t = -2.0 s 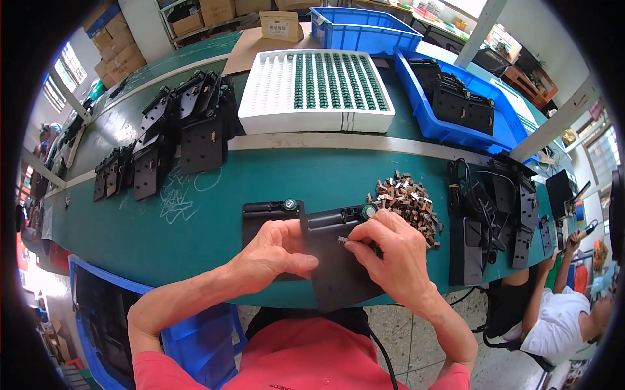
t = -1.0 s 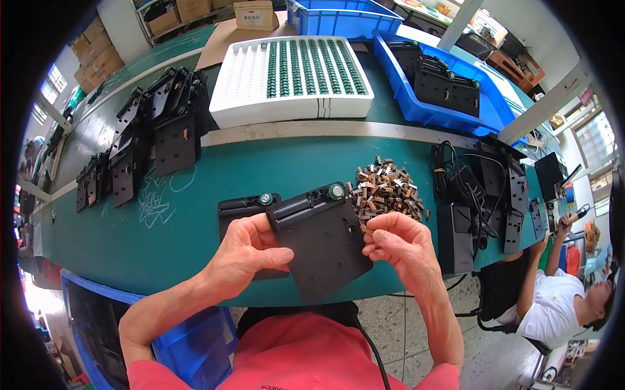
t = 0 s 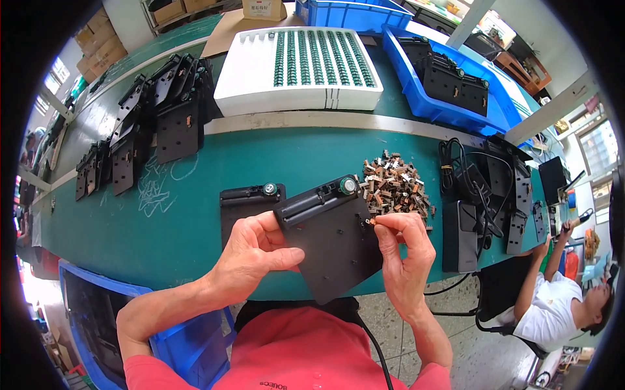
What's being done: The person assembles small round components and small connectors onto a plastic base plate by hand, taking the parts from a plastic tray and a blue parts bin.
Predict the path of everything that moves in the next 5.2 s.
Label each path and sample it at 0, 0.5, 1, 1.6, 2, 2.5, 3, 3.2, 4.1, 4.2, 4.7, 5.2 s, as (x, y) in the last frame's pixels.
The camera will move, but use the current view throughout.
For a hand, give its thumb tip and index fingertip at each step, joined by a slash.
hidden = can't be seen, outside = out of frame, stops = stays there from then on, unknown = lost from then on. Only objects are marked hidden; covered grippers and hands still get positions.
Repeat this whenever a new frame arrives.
small copper-colored connector: (370, 221) (365, 223) (363, 222) (363, 222) (368, 223) (362, 223) (365, 224) (368, 225) (362, 226) (362, 225) (354, 221) (359, 231)
right hand: (378, 228)/(382, 221) (369, 232)/(375, 227) (365, 232)/(372, 230) (365, 231)/(370, 226) (370, 230)/(375, 230) (364, 234)/(368, 228) (369, 233)/(372, 231) (371, 237)/(374, 235) (367, 234)/(370, 236) (366, 234)/(372, 235) (387, 244)/(395, 226) (381, 266)/(368, 249)

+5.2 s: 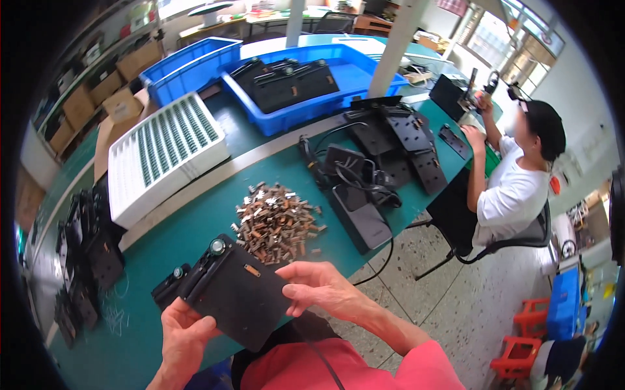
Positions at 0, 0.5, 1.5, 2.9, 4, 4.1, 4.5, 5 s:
black plastic base plate: (237, 291) (331, 266) (460, 134) (448, 143) (448, 143) (448, 143) (448, 143) hidden
small copper-colored connector: (252, 270) (348, 235) (467, 132) hidden hidden hidden hidden hidden
black plastic base plate: (376, 102) (376, 102) (376, 102) (376, 102) (367, 104) (366, 104) (373, 88) (356, 173)
left hand: (212, 320)/(209, 285) (214, 324)/(215, 294) (212, 294)/(212, 272) (207, 311)/(207, 291) (206, 319)/(204, 302) (207, 320)/(204, 303) (209, 324)/(205, 307) (254, 285)/(260, 265)
right hand: (284, 288)/(272, 279) (392, 252)/(371, 242) (480, 149)/(477, 148) (471, 175)/(475, 176) (392, 98)/(390, 96) (391, 99)/(390, 96) (400, 88)/(397, 84) (426, 186)/(422, 176)

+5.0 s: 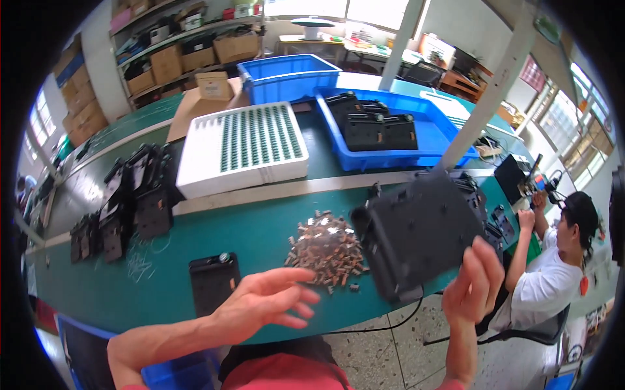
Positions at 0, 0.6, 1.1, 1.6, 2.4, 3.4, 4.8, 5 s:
black plastic base plate: (422, 234) (336, 304) (313, 293) (285, 284) (244, 265) (256, 270) stops
left hand: (299, 294)/(308, 279) (260, 283)/(288, 283) (272, 289)/(287, 271) (261, 285)/(266, 235) (227, 248)/(227, 222) (236, 255)/(240, 234) (233, 263)/(238, 238) (234, 261)/(237, 238)
right hand: (469, 260)/(469, 251) (372, 341)/(371, 339) (341, 344)/(332, 342) (438, 233)/(436, 220) (445, 177)/(447, 174) (443, 183)/(448, 182) (356, 191)/(364, 183) (326, 205)/(333, 196)

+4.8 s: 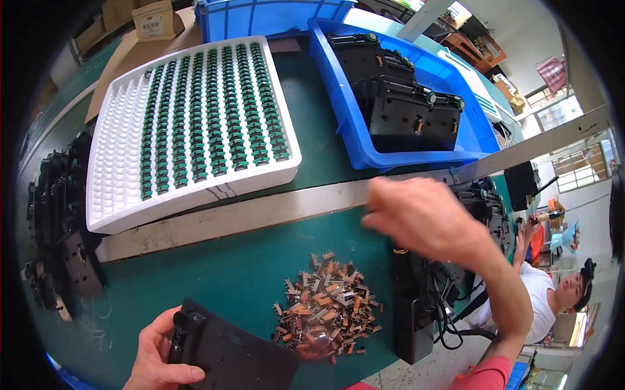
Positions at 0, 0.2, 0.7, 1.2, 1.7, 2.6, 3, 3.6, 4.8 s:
black plastic base plate: (234, 353) (234, 352) (242, 347) (237, 343) (237, 345) (240, 351) (242, 360) (271, 389) (214, 270)
small round green component: hidden hidden hidden hidden hidden (465, 175) (480, 167) outside (234, 315)
left hand: (211, 383)/(198, 313) (213, 383)/(197, 313) (217, 382)/(204, 308) (213, 377)/(200, 307) (216, 379)/(200, 310) (220, 383)/(208, 317) outside/(210, 324) outside/(245, 341) (191, 253)/(197, 215)
right hand: (377, 219)/(390, 205) (326, 236)/(338, 222) (473, 161)/(482, 173) (456, 175)/(450, 174) (458, 178)/(453, 172) (469, 181)/(464, 168) (482, 176)/(479, 160) outside (242, 327)/(234, 299)

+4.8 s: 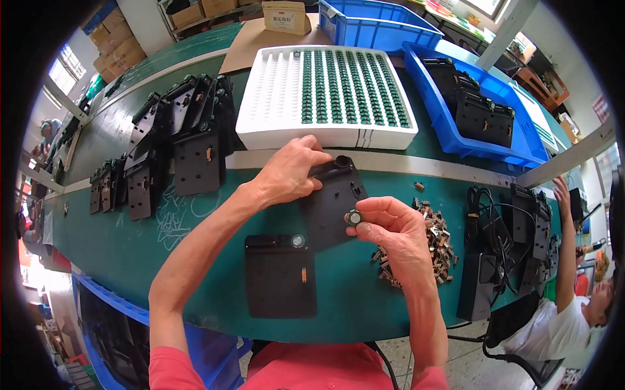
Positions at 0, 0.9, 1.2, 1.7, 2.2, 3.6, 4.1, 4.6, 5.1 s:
small round green component: (353, 217) (348, 228) (348, 227) (352, 233) (342, 203) (336, 161) stops
left hand: (314, 184)/(328, 157) (339, 241)/(361, 224) (342, 241)/(349, 220) (340, 248)/(355, 224) (334, 216)/(346, 196) (330, 171)/(337, 158) (330, 171)/(337, 157) (328, 167)/(334, 156) (329, 165)/(335, 156)
right hand: (358, 228)/(357, 206) (358, 237)/(357, 202) (360, 230)/(359, 202) (365, 230)/(359, 207) (359, 228)/(357, 215) (350, 255)/(344, 241) (349, 257)/(343, 245) (345, 260)/(341, 247) (344, 261)/(342, 248)

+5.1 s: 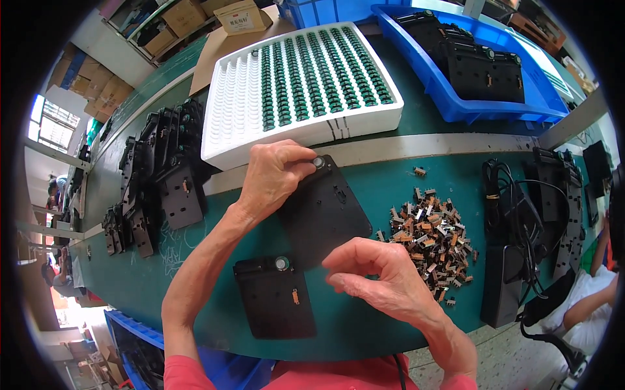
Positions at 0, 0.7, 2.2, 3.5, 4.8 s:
small copper-colored connector: (420, 171) hidden (321, 286) (338, 194) (338, 196)
left hand: (309, 168)/(313, 155) (285, 237)/(295, 209) (326, 274)/(332, 254) (333, 202)/(335, 181) (282, 191)/(276, 176)
right hand: (331, 283)/(329, 266) (406, 170)/(401, 152) (338, 269)/(332, 239) (341, 283)/(334, 255) (344, 270)/(336, 253)

